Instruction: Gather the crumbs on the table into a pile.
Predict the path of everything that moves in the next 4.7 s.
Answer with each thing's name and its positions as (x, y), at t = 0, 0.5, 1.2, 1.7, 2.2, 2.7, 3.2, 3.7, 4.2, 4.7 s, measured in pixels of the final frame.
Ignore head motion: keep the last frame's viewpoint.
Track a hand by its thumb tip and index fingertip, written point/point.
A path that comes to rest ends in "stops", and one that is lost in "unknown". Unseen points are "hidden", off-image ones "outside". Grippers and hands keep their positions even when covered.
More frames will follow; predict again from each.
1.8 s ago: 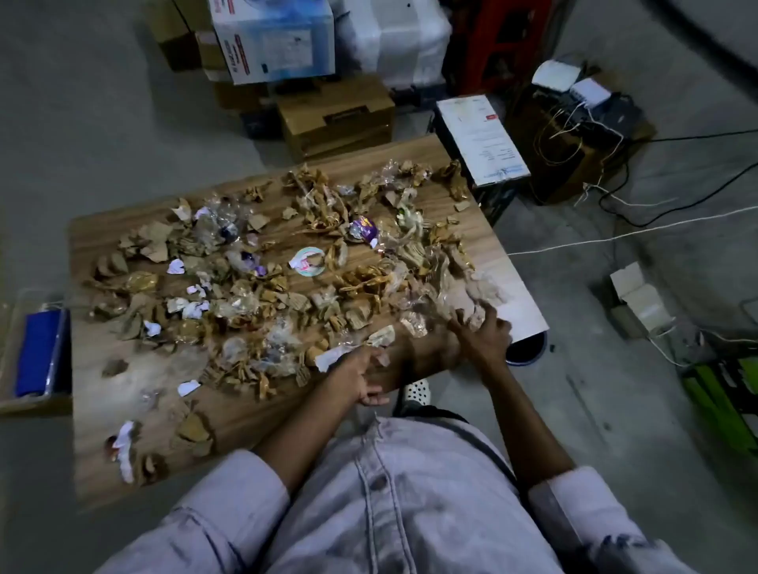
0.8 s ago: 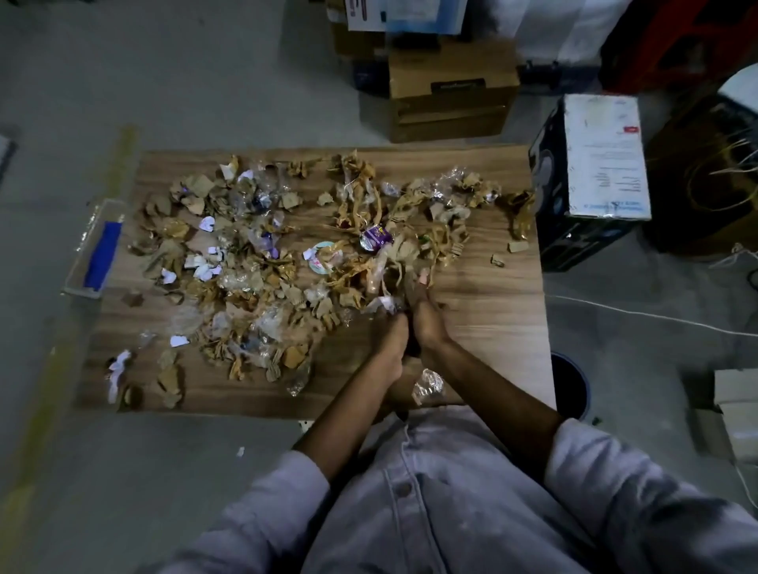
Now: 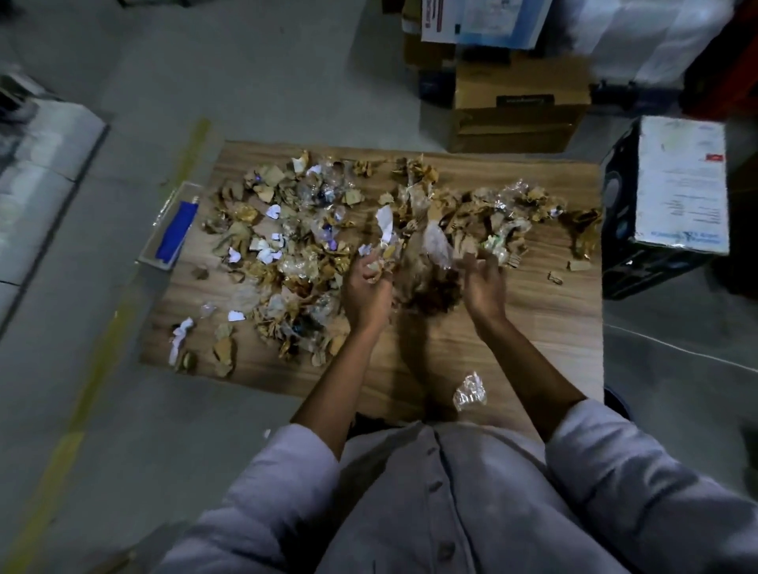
cardboard, paper and plastic scraps: (373, 243) (362, 255) (356, 245) (337, 251) (329, 248) (327, 232) (329, 230) (334, 236) (343, 238) (330, 233)
left hand: (388, 274)/(379, 257) (448, 387)/(455, 379) (352, 262)/(362, 239) (232, 321)/(202, 316) (259, 297)/(257, 290) (297, 271)/(307, 269) (294, 239)/(306, 224) (192, 315)/(168, 299) (245, 323)/(244, 310) (269, 263)/(295, 276)
right hand: (464, 248)/(471, 254) (458, 384)/(465, 374) (380, 244)/(394, 241) (354, 348)/(373, 345) (302, 310)/(328, 310) (307, 271)/(308, 269) (333, 237)/(341, 234) (305, 316)/(316, 312) (274, 327)/(300, 322) (283, 291)/(282, 287)

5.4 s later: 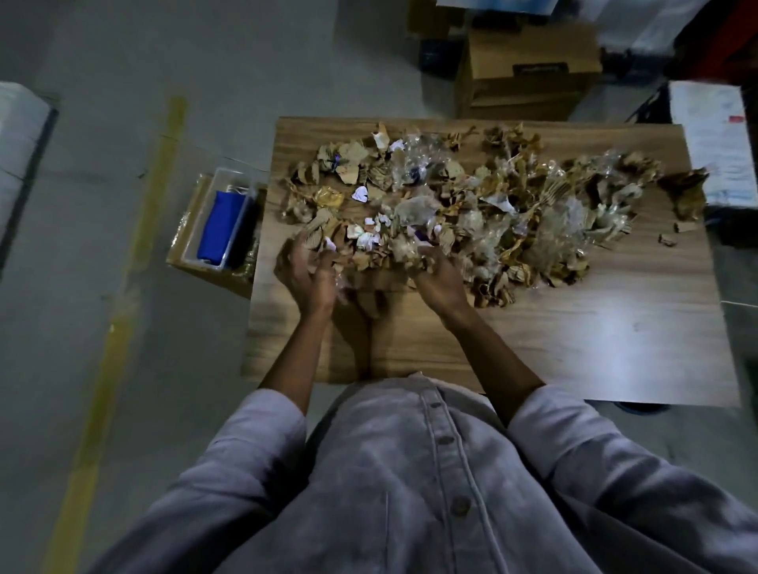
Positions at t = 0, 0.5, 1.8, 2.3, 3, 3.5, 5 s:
cardboard, paper and plastic scraps: (462, 213) (453, 202) (469, 190) (461, 184) (477, 196) (487, 195) (514, 211)
left hand: (332, 252)/(311, 237) (368, 251)/(335, 231) (396, 223)/(387, 206) (340, 182)/(329, 184) (341, 200)/(323, 187) (376, 221)/(371, 201) (559, 230)/(549, 198)
right hand: (404, 268)/(412, 253) (412, 251)/(407, 241) (405, 237)/(398, 231) (349, 162)/(355, 140) (357, 196)/(360, 174) (411, 197)/(421, 182) (678, 171)/(704, 160)

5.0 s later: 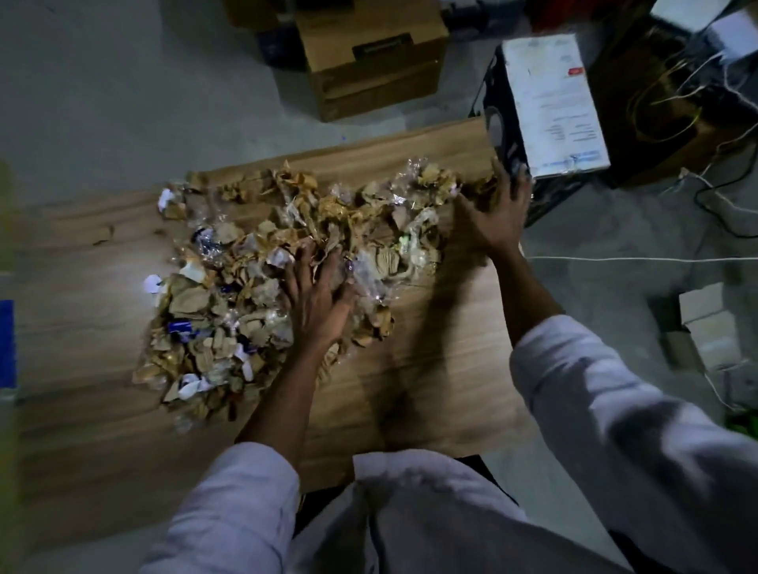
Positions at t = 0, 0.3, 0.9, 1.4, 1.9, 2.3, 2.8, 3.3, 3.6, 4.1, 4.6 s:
cardboard, paper and plastic scraps: (290, 278) (291, 279) (283, 280) (281, 286) (275, 285) (269, 288) (251, 311) (236, 320) (263, 317) (250, 305) (231, 316)
left hand: (350, 286)/(332, 250) (346, 282)/(328, 258) (317, 278)/(307, 248) (363, 307)/(347, 274) (353, 300)/(314, 267) (336, 308)/(290, 278) (309, 321)/(278, 285) (301, 354)/(291, 307) (322, 351)/(322, 305) (303, 349)/(310, 307) (201, 289)/(207, 267)
right hand: (455, 194)/(492, 166) (392, 209)/(405, 181) (407, 240)/(404, 220) (400, 276)/(401, 249) (374, 163)/(377, 145) (321, 221)/(316, 210) (299, 264)/(296, 239) (377, 311)/(387, 281) (370, 395)/(407, 375) (312, 344)/(339, 317) (252, 322)/(265, 289)

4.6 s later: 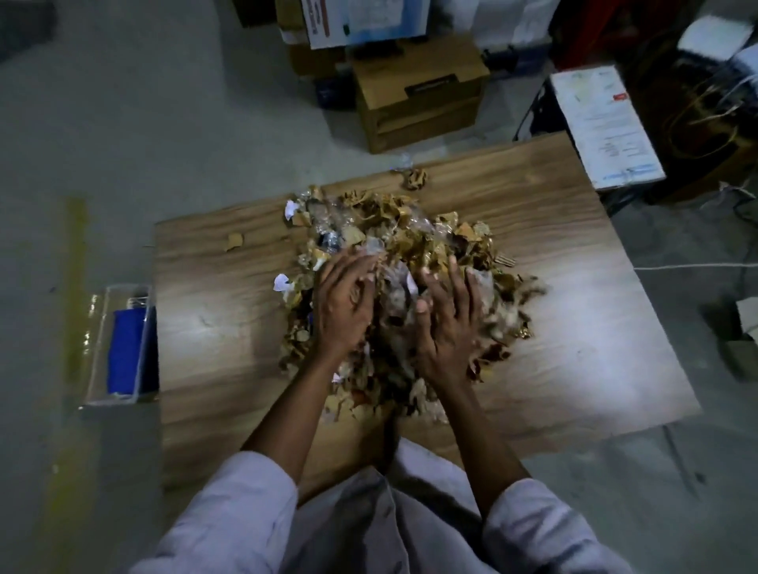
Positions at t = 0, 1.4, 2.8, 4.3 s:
cardboard, paper and plastic scraps: (397, 296) (386, 292) (381, 294) (403, 311)
left hand: (366, 274)/(369, 255) (368, 283)/(354, 253) (299, 269)/(298, 251) (354, 405)/(364, 400)
right hand: (428, 297)/(429, 270) (360, 264)/(360, 246) (355, 282)/(349, 266) (435, 404)/(428, 416)

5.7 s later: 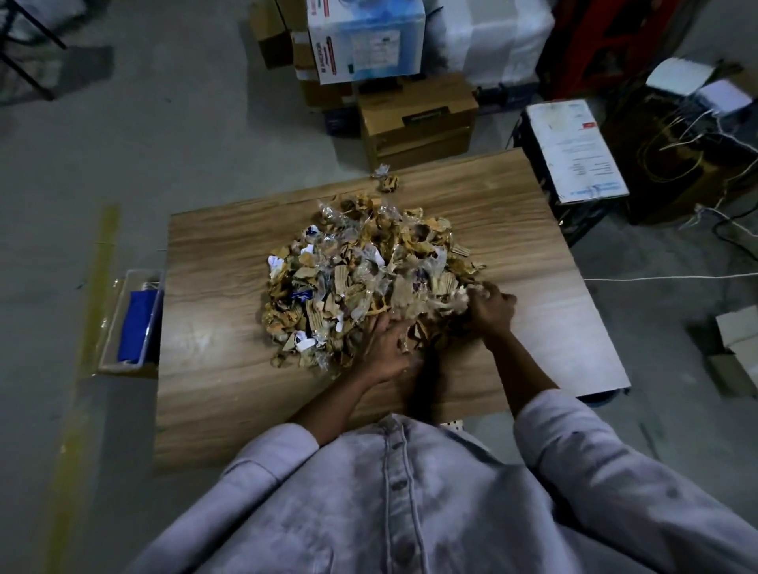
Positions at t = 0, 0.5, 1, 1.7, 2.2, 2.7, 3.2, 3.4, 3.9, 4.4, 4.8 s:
cardboard, paper and plastic scraps: (367, 278) (368, 281) (364, 279) (356, 279) (352, 268) (361, 281) (374, 294) (376, 297) (373, 288) (366, 289) (362, 290)
left hand: (412, 357)/(411, 318) (397, 337)/(403, 316) (370, 276)/(374, 259) (331, 222)/(329, 213) (345, 184)/(344, 180) (360, 230)/(365, 225) (351, 332)/(321, 329) (343, 346)/(322, 355) (389, 315)/(369, 307) (388, 318)/(382, 287) (390, 324)/(379, 290)
right hand: (465, 291)/(476, 289) (459, 291)/(472, 288) (396, 234)/(408, 215) (350, 193)/(368, 177) (357, 216)/(361, 190) (362, 252)/(372, 229) (504, 308)/(508, 301) (486, 316)/(491, 305) (410, 319)/(415, 291) (388, 328)/(387, 297) (419, 327)/(412, 292)

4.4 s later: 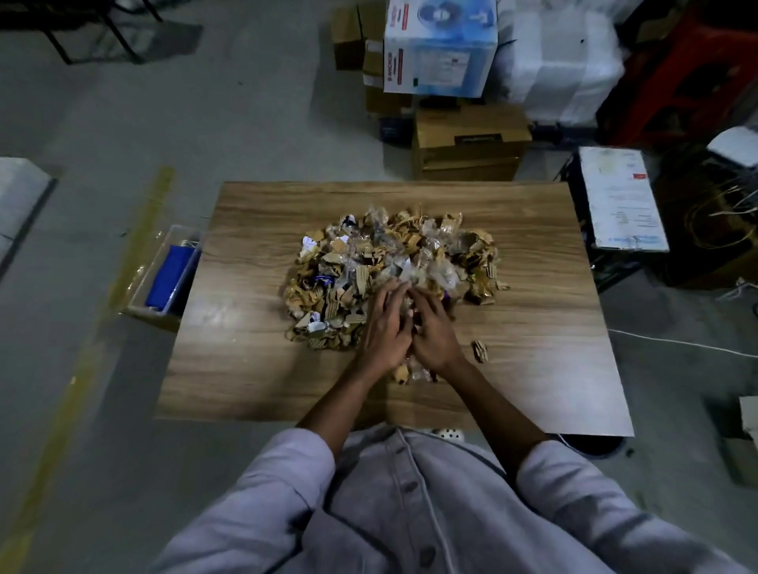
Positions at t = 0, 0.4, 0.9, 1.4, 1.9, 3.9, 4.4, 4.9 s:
left hand: (406, 313)/(407, 282) (407, 319)/(403, 284) (362, 354)/(371, 366) (403, 344)/(408, 347) (391, 303)/(373, 291) unknown
right hand: (404, 322)/(409, 294) (433, 329)/(434, 294) (453, 348)/(472, 337) (412, 355)/(412, 353) (400, 304)/(402, 286) (395, 365)/(394, 362) (401, 298)/(401, 279) (408, 300)/(410, 273)

